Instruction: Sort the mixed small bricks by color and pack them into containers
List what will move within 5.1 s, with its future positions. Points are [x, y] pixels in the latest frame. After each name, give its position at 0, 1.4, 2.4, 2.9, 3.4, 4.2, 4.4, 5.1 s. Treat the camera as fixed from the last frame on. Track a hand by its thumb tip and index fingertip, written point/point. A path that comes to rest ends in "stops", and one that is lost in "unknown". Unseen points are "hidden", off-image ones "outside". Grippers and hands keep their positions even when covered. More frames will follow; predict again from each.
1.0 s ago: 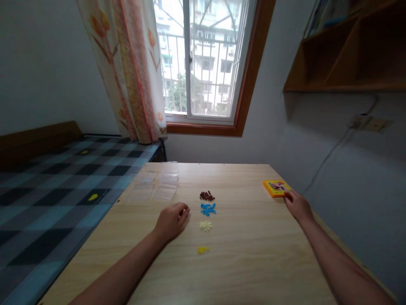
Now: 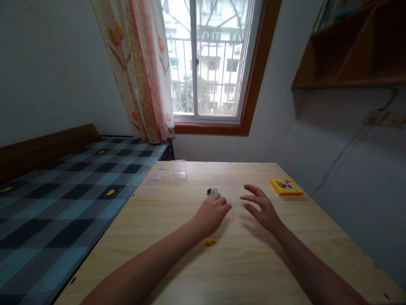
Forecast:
clear plastic hinged box: [217, 194] [243, 200] stops
left hand: [225, 211]/[227, 211] [215, 193]/[212, 190] [213, 191]/[207, 192] [209, 185]/[204, 189] [244, 197]/[237, 198] [220, 182]/[217, 183] [218, 190]/[218, 187] [218, 190]/[214, 191]
right hand: [245, 205]/[241, 199] [248, 197]/[245, 193] stops

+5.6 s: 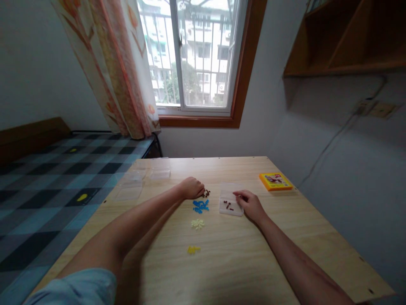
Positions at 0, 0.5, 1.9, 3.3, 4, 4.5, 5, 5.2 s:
left hand: [204, 189]/[198, 192] [205, 191]/[199, 192] [211, 186]/[206, 187] [199, 191]/[192, 193] [197, 191]/[191, 194] [229, 199]/[222, 199] [236, 206]/[236, 201] [234, 202]/[233, 201]

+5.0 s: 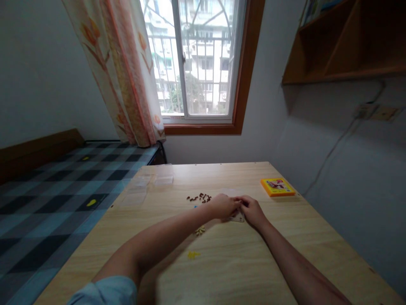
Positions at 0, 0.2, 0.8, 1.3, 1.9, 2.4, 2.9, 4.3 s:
left hand: [238, 212]/[237, 207] [235, 208]/[235, 207] [197, 204]/[192, 198] [199, 198]/[194, 199] [202, 195]/[199, 197] [235, 208]/[233, 204] [191, 200]/[183, 200] [204, 194]/[204, 188]

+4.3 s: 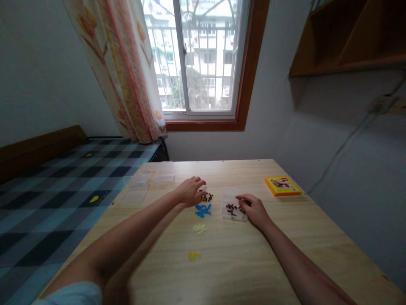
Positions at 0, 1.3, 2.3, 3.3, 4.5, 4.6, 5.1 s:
bunch of small brown bricks: [206, 197] [209, 197] [235, 211] stops
left hand: [205, 192]/[205, 186] [211, 193]/[210, 194] [215, 193]/[211, 194] [215, 194]/[210, 195] [244, 206]/[242, 204] [242, 205]/[241, 203] [198, 189]/[195, 186]

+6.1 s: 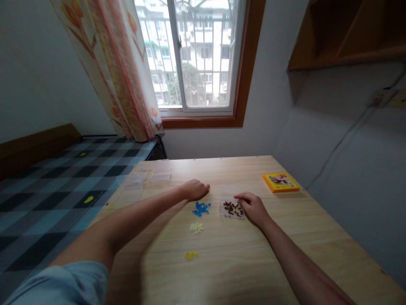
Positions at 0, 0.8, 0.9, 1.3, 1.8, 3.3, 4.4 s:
left hand: [208, 191]/[203, 191] [234, 203]/[228, 202] [237, 206]/[232, 202] [202, 193]/[194, 190] [204, 192]/[197, 193] [209, 191]/[207, 193] [198, 191]/[200, 192]
right hand: [241, 199]/[234, 199] [241, 199]/[233, 198] [241, 199]/[234, 198] [241, 200]/[234, 200] [240, 200]/[234, 200] [241, 201]/[233, 201] [206, 193]/[205, 192]

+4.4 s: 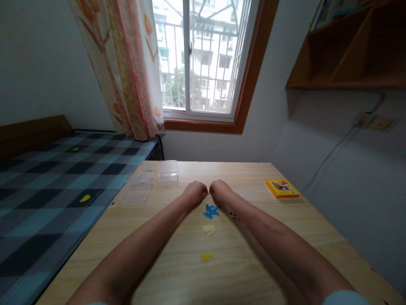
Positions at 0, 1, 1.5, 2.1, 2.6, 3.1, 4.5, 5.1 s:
clear plastic hinged box: [233, 215] [233, 215] [233, 215] [244, 243] [248, 241] [247, 236] [291, 186] [302, 191]
bunch of small brown bricks: [233, 215] [233, 215] [233, 215] [243, 245] [247, 242] [246, 237] [292, 187] [301, 191]
left hand: [206, 193]/[208, 194] [235, 206]/[237, 208] [236, 200]/[236, 178] [237, 231]/[241, 205] [242, 249]/[251, 231] [243, 247]/[252, 236] [187, 217]/[189, 208] [158, 203]/[162, 203]
right hand: [213, 195]/[212, 194] [246, 208]/[242, 211] [251, 191]/[248, 181] [251, 216]/[247, 217] [261, 241]/[256, 237] [254, 253]/[250, 246] [286, 186]/[296, 175] [282, 209]/[285, 195]

